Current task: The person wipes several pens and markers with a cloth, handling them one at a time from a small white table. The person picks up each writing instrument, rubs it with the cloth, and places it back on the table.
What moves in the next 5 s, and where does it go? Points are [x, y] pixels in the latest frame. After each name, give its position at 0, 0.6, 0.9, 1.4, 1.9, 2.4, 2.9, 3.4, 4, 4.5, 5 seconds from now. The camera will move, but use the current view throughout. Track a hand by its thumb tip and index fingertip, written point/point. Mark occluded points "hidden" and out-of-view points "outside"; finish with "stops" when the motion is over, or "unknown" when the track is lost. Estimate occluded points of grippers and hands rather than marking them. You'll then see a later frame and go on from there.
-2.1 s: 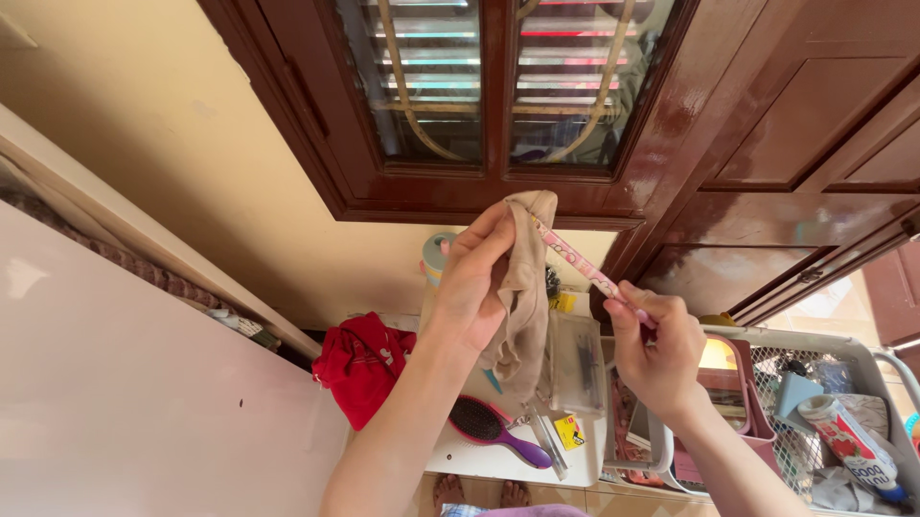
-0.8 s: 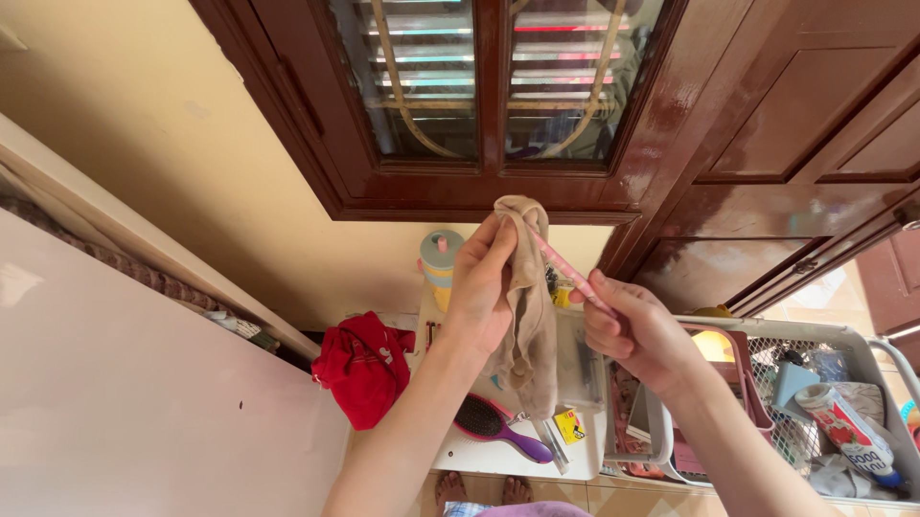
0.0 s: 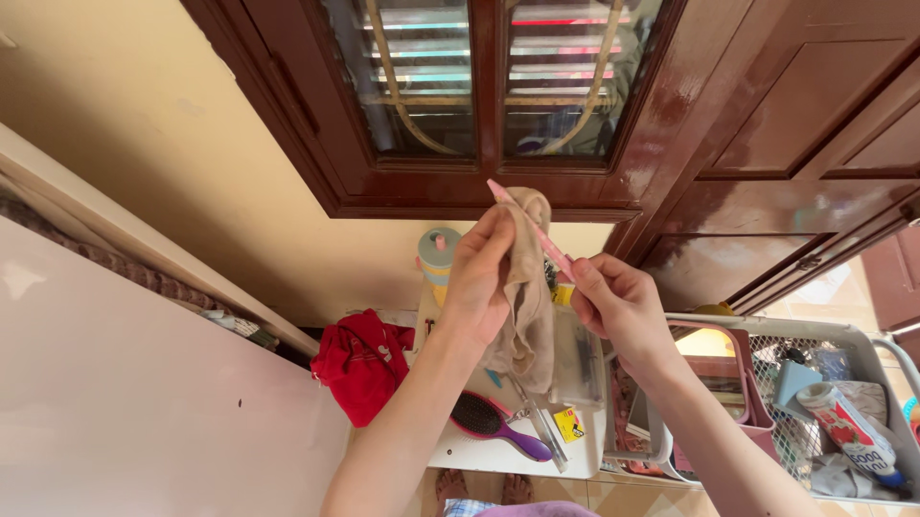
beige cloth: [528, 294] [542, 348] [533, 348] [535, 342] [519, 310] [526, 333] [482, 333] [296, 386] [261, 490] [269, 478] [320, 401]
pink patterned pen: [535, 233] [582, 268] [604, 233] [630, 213] [661, 210] [612, 227] [602, 256] [529, 305] [472, 335] [451, 332] [443, 346]
left hand: [508, 219]/[523, 209] [582, 271]/[595, 271] [587, 295]/[595, 289] [555, 266]/[570, 264] [528, 251]/[534, 239] [533, 261]/[536, 242] [439, 273]/[446, 265] [203, 380]/[221, 353] [131, 514]/[157, 500] [151, 493]/[159, 492] [257, 397]/[268, 381]
right hand: [582, 264]/[564, 281] [587, 228]/[570, 227] [615, 201]/[600, 203] [671, 185]/[655, 193] [716, 188]/[695, 189] [662, 207]/[649, 208] [634, 229]/[615, 235] [552, 284]/[536, 287] [478, 326]/[484, 323] [453, 346]/[458, 342] [446, 368]/[444, 359]

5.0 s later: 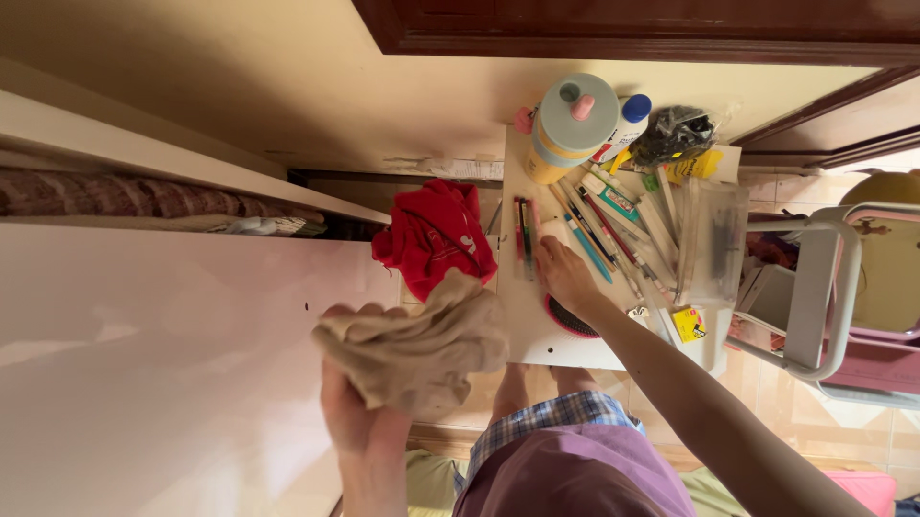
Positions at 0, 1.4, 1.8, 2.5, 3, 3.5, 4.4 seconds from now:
beige cloth: [417, 345] [456, 320] [454, 326] [493, 319] [577, 272] [822, 317] [733, 366]
teal pen: [585, 244] [585, 244] [590, 242] [649, 243] [707, 224] outside outside
left hand: [330, 341]/[341, 316] [383, 297]/[402, 277] [381, 305]/[404, 281] [425, 300]/[475, 269] [461, 202]/[535, 156] [548, 251]/[580, 247] [628, 455]/[598, 325]
right hand: [538, 262]/[536, 252] [600, 271]/[613, 262] [605, 274]/[612, 259] [667, 292]/[646, 284] [724, 288]/[696, 282] outside outside

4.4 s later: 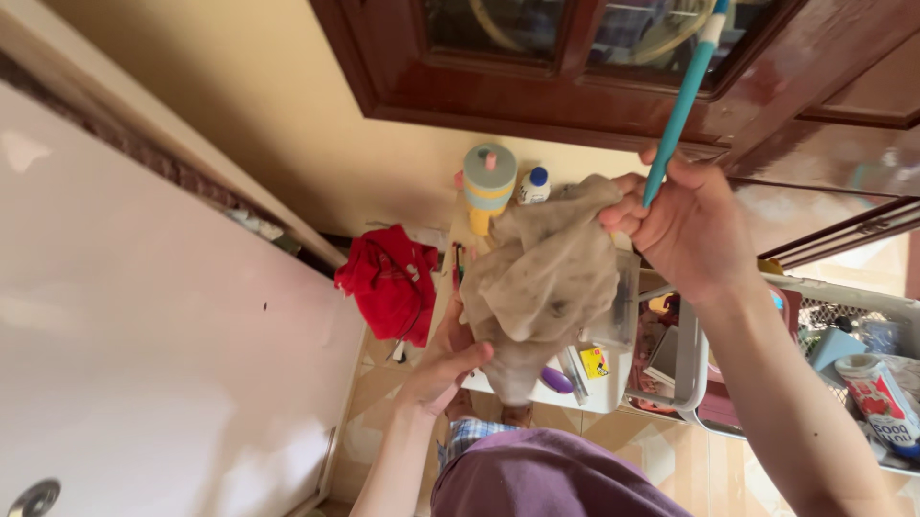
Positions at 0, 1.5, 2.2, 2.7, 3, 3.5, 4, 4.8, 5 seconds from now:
beige cloth: [539, 280] [438, 303] [505, 281] [485, 261] [491, 262] [482, 254] [510, 282] [549, 293] [506, 318]
teal pen: [684, 101] [489, 251] [503, 220] [498, 231] [499, 217] [465, 210] [497, 233] [606, 178] [734, 121]
left hand: [485, 349]/[481, 285] [418, 283]/[426, 261] [500, 247]/[505, 258] [440, 216]/[456, 211] [485, 221]/[493, 207] [451, 188]/[483, 195] [493, 206]/[505, 200] [566, 243]/[558, 265] [507, 260]/[517, 257]
right hand: [678, 163]/[648, 161] [526, 306]/[511, 293] [535, 299]/[521, 276] [559, 288]/[546, 264] [552, 281]/[539, 261] [558, 289]/[545, 278] [605, 176]/[577, 169] [647, 138]/[636, 148] [817, 52]/[799, 96]

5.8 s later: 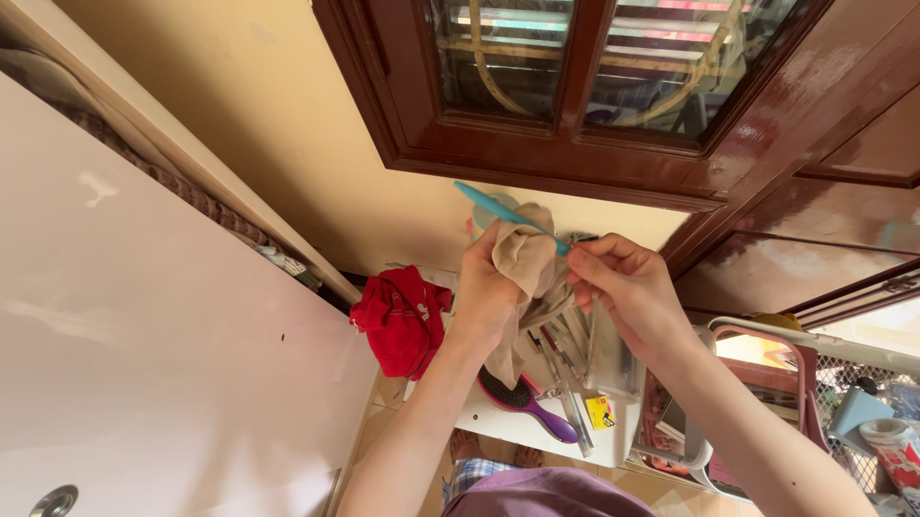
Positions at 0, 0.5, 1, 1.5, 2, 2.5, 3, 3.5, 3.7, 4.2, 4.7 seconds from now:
beige cloth: [525, 276] [524, 270] [506, 279] [508, 288] [403, 304] [309, 358] [312, 404] [317, 388] [321, 385] [323, 369] [329, 366]
teal pen: [515, 218] [539, 231] [560, 241] [581, 254] [638, 241] [513, 289] [475, 295] [468, 305] [469, 305] [470, 316] [470, 316]
left hand: [546, 249]/[540, 229] [526, 231]/[532, 222] [511, 236]/[514, 220] [505, 264]/[512, 232] [372, 267]/[374, 257] [242, 340]/[256, 326] [243, 399]/[259, 389] [296, 345]/[306, 344] [307, 336]/[317, 335] [320, 341]/[326, 343] [332, 345]/[335, 349]
right hand: [581, 257]/[578, 258] [597, 258]/[593, 255] [619, 264]/[613, 257] [640, 272]/[637, 257] [704, 259]/[705, 243] [561, 284]/[555, 276] [514, 300]/[518, 294] [472, 305]/[477, 292] [472, 308]/[483, 298] [565, 343]/[567, 337] [559, 346]/[563, 337]

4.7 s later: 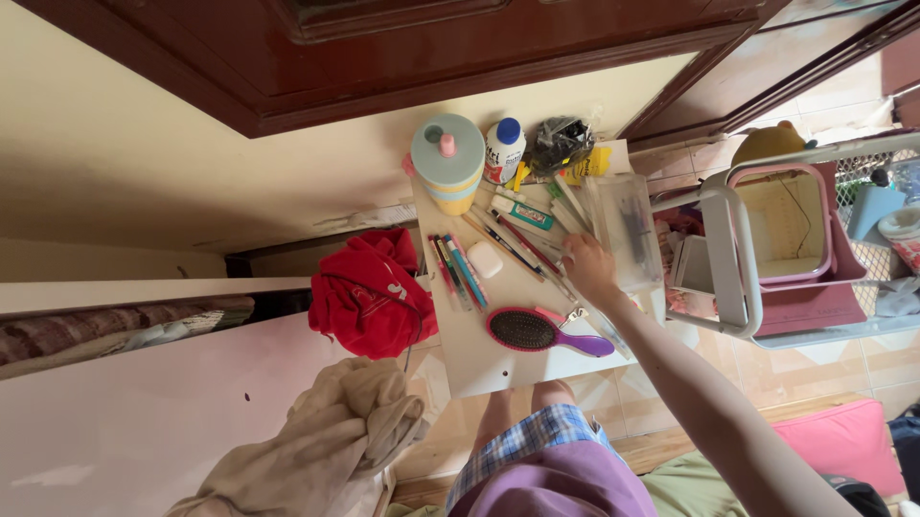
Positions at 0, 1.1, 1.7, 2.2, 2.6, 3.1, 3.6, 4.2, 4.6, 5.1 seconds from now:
beige cloth: [319, 442] [494, 377] [621, 275] [642, 337] [573, 333] [585, 291] [495, 278] [545, 288] [557, 268] [572, 292]
clear pen: hidden [559, 198] [562, 142] [703, 125] [730, 169] [720, 218] [753, 209] [684, 161] [695, 168] [669, 211]
clear pen cap: hidden hidden hidden hidden hidden [645, 219] [619, 203] [590, 185] [605, 200] hidden
left hand: [310, 414]/[316, 415] [500, 355]/[485, 379] [647, 226]/[650, 208] [668, 265]/[663, 266] [617, 284]/[611, 284] [588, 217]/[596, 189] [464, 172]/[482, 174] [547, 194]/[554, 190] [560, 206]/[573, 187] [587, 223]/[588, 205]
right hand: [564, 259]/[565, 247] [662, 238]/[629, 219] [696, 221]/[673, 208] [738, 100]/[692, 103] [835, 103]/[818, 98] [777, 234]/[729, 210] [789, 239]/[783, 199] [631, 189]/[604, 196] [644, 200]/[625, 211] [620, 212]/[635, 246]

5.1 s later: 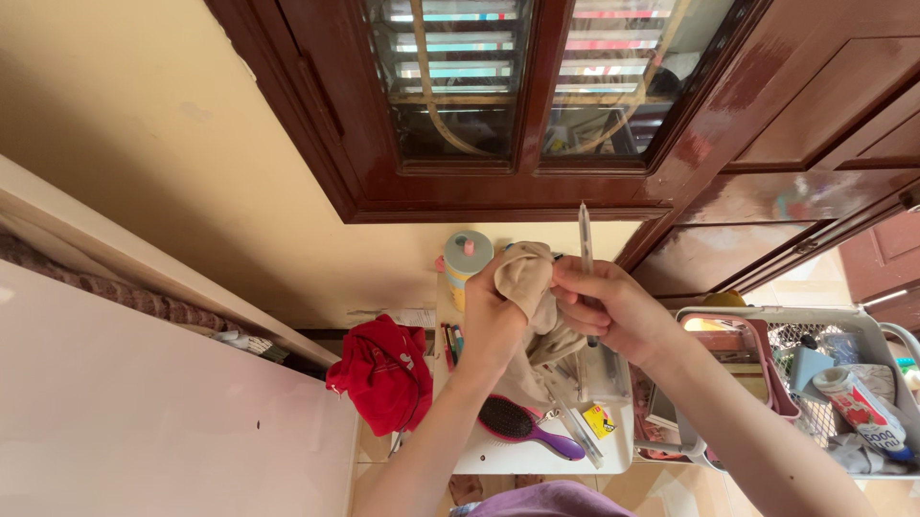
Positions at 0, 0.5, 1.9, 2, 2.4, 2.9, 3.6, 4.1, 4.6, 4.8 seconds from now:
beige cloth: [532, 309] [532, 305] [509, 308] [504, 304] [522, 310] [513, 295] [499, 294] [497, 273] [479, 265] [485, 269]
clear pen: [588, 273] [590, 275] [598, 279] [593, 282] [569, 285] [516, 247] [516, 251] [526, 251] stops
clear pen cap: hidden hidden [540, 268] [539, 284] [550, 304] [562, 325] [607, 319] hidden hidden hidden
left hand: [541, 268]/[545, 263] [544, 291]/[544, 274] [505, 266]/[511, 267] [498, 263]/[504, 258] [549, 304]/[551, 279] [498, 230]/[506, 229] [485, 228]/[495, 224] [490, 235]/[501, 234] [453, 235]/[468, 223] [465, 231]/[477, 225]
right hand: [562, 270]/[570, 291] [562, 271]/[575, 294] [568, 285]/[567, 299] [569, 291]/[575, 307] [557, 310]/[583, 331] [585, 318]/[562, 319] [581, 271]/[567, 293] [568, 278]/[561, 291] [585, 271]/[587, 307] [579, 274]/[583, 309]

